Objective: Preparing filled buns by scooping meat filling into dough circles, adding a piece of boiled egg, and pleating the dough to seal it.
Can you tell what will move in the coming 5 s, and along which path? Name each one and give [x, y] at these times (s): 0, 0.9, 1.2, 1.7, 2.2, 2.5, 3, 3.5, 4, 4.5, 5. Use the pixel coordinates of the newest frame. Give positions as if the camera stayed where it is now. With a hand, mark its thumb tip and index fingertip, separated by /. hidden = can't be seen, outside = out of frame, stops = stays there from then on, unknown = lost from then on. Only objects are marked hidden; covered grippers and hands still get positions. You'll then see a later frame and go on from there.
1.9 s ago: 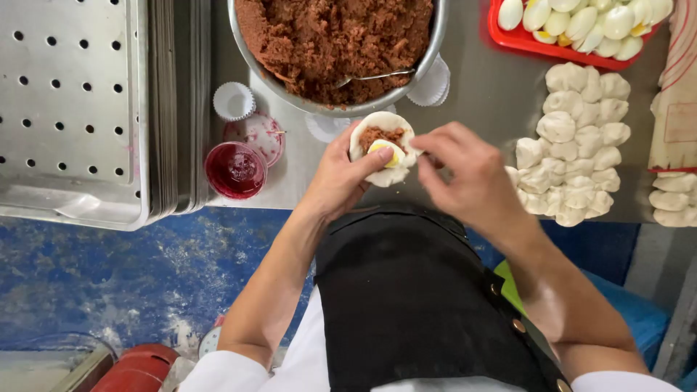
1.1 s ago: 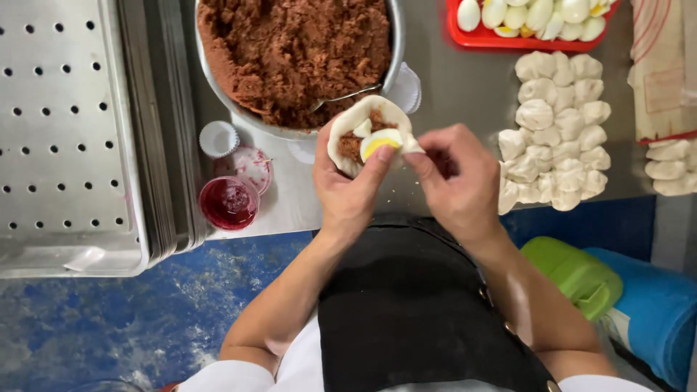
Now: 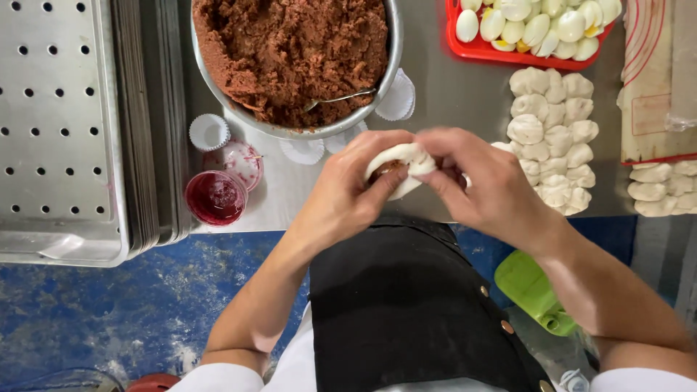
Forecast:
white dough bun: [400, 168] [393, 142] [395, 143] [390, 152] [383, 162] [379, 138] [384, 145] [379, 148] [378, 156] [376, 154] [383, 179]
left hand: [406, 172]/[412, 139] [387, 147]/[388, 109] [361, 147]/[375, 105] [361, 156]/[396, 127] [357, 137]/[409, 142] [347, 114]/[391, 109] [369, 107]/[407, 122] [366, 104]/[402, 129] [362, 116]/[380, 101] [343, 108]/[393, 137] [353, 152]/[378, 153]
right hand: [421, 170]/[430, 140] [406, 154]/[409, 131] [412, 146]/[420, 126] [419, 158]/[430, 112] [406, 169]/[413, 153] [403, 141]/[412, 128] [399, 149]/[401, 136] [391, 160]/[394, 139] [388, 164]/[387, 151] [405, 169]/[395, 125] [380, 193]/[377, 161]

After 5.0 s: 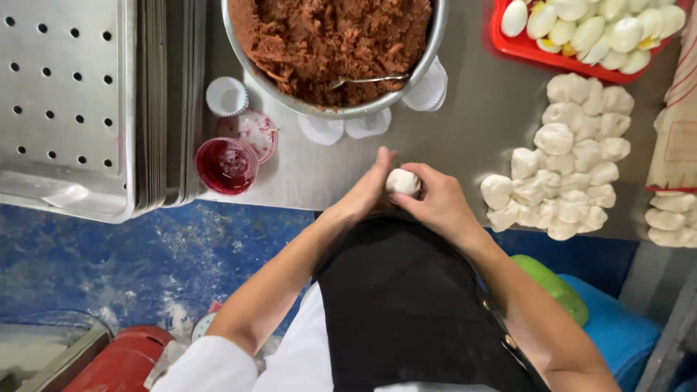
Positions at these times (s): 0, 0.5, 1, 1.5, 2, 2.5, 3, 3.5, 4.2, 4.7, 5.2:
white dough bun: [402, 183] [494, 171] [469, 125] [494, 118] [494, 118] [494, 118] [494, 118] [480, 117] [507, 104] [515, 94] [525, 87]
white dough bun: [553, 138] [553, 138] [553, 138] [566, 148] [523, 172] [467, 185] [488, 213] [526, 177] [462, 174] [411, 162] [372, 170]
metal spoon: [368, 79] [368, 79] [368, 79] [368, 79] [368, 79] [368, 79] [368, 79] [368, 79] [368, 79] [368, 79] [408, 97]
white paper liner: [368, 123] [450, 163] [478, 121] [503, 119] [503, 119] [503, 119] [503, 119] [487, 117] [508, 108] [512, 98] [523, 96]
left hand: [380, 152]/[404, 157] [432, 148]/[439, 159] [454, 147]/[443, 125] [667, 291]/[675, 252] [527, 82]/[576, 89] [462, 92]/[523, 71] [497, 93]/[538, 116] [533, 181]/[527, 183] [469, 165]/[468, 164] [404, 144]/[417, 152] [370, 158]/[381, 158]
right hand: [401, 197]/[404, 166] [493, 173]/[506, 158] [470, 141]/[499, 115] [569, 147]/[578, 141] [540, 154]/[538, 144] [478, 119]/[585, 59] [503, 214]/[508, 206] [488, 139]/[501, 99] [521, 119]/[543, 99] [530, 101]/[532, 99] [441, 93]/[452, 86]

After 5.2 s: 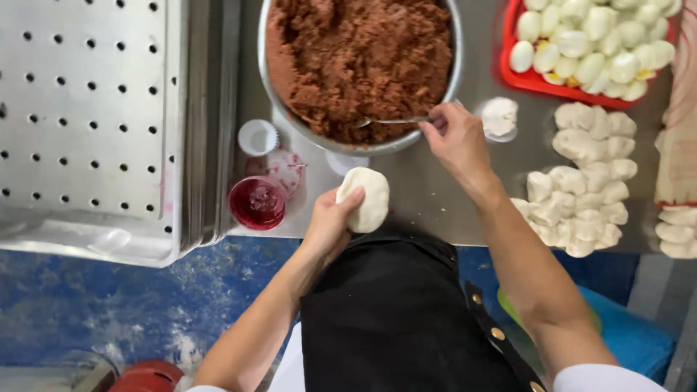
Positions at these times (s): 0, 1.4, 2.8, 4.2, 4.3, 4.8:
white dough bun: [364, 199] [352, 135] [340, 138] [364, 190] [372, 196] [375, 202]
metal spoon: [394, 121] [370, 126] [392, 120] [391, 147] stops
boiled egg piece: [522, 56] [522, 56] [522, 56] [480, 138] [444, 178] [419, 202]
left hand: [360, 189]/[371, 187] [325, 128]/[349, 118] [329, 124]/[338, 113] [363, 183]/[370, 165] [375, 190]/[380, 175] [382, 196]/[384, 186]
right hand: [422, 123]/[432, 115] [388, 157]/[378, 133] [419, 161]/[412, 138] [469, 151]/[478, 125] [436, 188]/[441, 170] [417, 207]/[420, 189]

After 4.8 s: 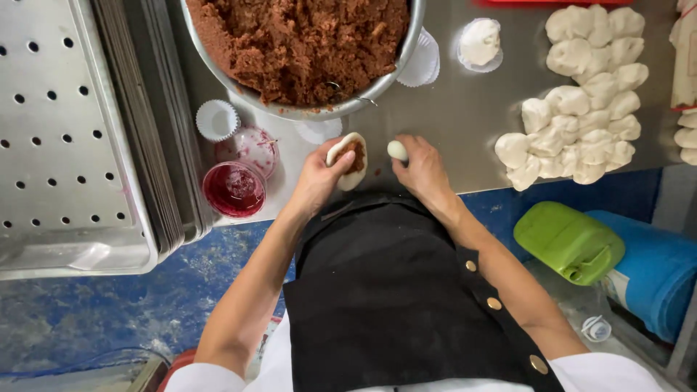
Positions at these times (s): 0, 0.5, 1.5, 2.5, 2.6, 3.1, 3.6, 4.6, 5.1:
white dough bun: [347, 160] [360, 155] [391, 155] [393, 143] [393, 145] [403, 162] [413, 167] [399, 135] [385, 150]
boiled egg piece: [397, 151] [402, 143] [394, 156] [389, 155] [392, 158] [397, 167] [401, 172] [397, 142] [385, 153]
left hand: [353, 153]/[355, 141] [364, 149]/[369, 137] [399, 158]/[402, 134] [397, 170]/[383, 117] [405, 175]/[394, 124] [408, 183]/[411, 138] [414, 185]/[425, 145] [383, 161]/[388, 114] [349, 191]/[377, 126]
right hand: [396, 157]/[397, 137] [397, 145]/[402, 128] [411, 177]/[405, 158] [429, 171]/[448, 132] [431, 172]/[437, 146] [443, 187]/[451, 180] [428, 186]/[435, 164] [401, 158]/[421, 146] [412, 169]/[416, 156]

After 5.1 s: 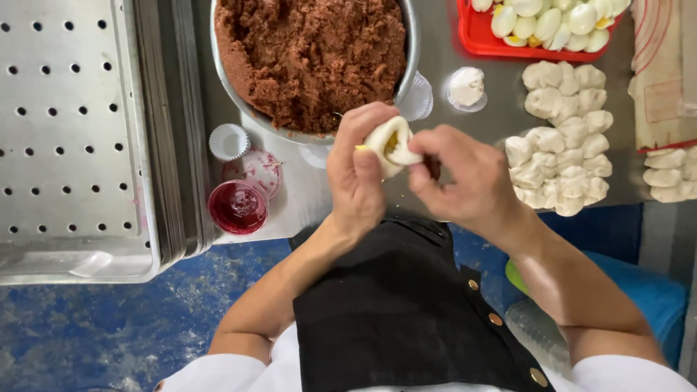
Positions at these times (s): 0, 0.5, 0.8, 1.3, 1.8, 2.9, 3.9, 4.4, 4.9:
white dough bun: [390, 146] [405, 164] [395, 146] [393, 151] [395, 145] [419, 105] [472, 136] stops
white dough bun: [543, 102] [543, 102] [543, 102] [543, 102] [543, 102] [543, 102] [560, 89] [559, 107] [491, 166]
white paper liner: [415, 97] [415, 97] [415, 97] [415, 97] [415, 97] [415, 95] [470, 136] stops
left hand: [364, 157]/[387, 114] [379, 138]/[423, 132] [357, 111]/[407, 111] [370, 106]/[407, 113] [363, 113]/[403, 113] [381, 130]/[385, 133] [386, 101]/[402, 109] [415, 112]/[420, 143] [484, 87]/[535, 49]
right hand: [415, 156]/[418, 142] [422, 176]/[423, 155] [416, 155]/[419, 143] [405, 159]/[409, 141] [416, 149]/[421, 140] [415, 114]/[424, 89] [537, 99]/[544, 92] [566, 108]/[578, 94] [530, 85]/[576, 20]

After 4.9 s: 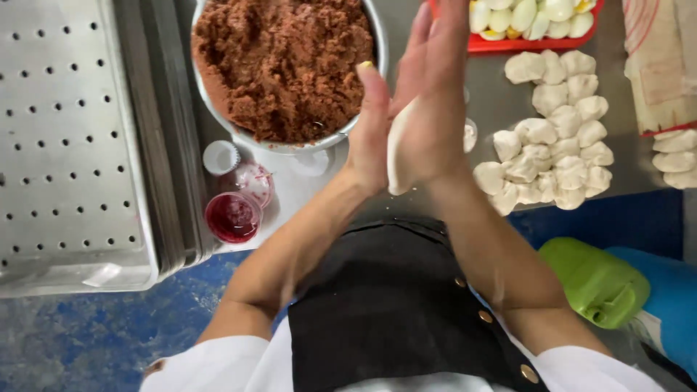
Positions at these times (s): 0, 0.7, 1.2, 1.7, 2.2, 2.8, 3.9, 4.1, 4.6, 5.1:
white dough bun: [400, 147] [287, 212] [285, 195] [240, 177] [256, 167] [258, 119] [297, 176] [302, 176] [289, 167] [268, 152]
metal spoon: [330, 128] [330, 128] [323, 125] [291, 119] [324, 120] [303, 119] [327, 108] stops
small boiled egg wedge: hidden [367, 161] [367, 161] [367, 161] [367, 161] hidden [361, 161] [350, 163] [317, 166] [304, 155]
left hand: [377, 78]/[434, 38] [306, 182]/[324, 165] [300, 195]/[309, 182] [249, 174]/[255, 165] [250, 158]/[266, 149] [270, 110]/[270, 99] [284, 165]/[310, 159] [301, 168]/[316, 160] [313, 169]/[315, 147] [295, 158]/[284, 131]
right hand: [424, 71]/[458, 8] [314, 202]/[316, 187] [304, 132]/[312, 126] [288, 130]/[285, 126] [316, 122]/[311, 119] [307, 134]/[293, 115] [363, 167]/[354, 154] [351, 170]/[352, 154] [329, 172]/[319, 160] [314, 181]/[316, 160]

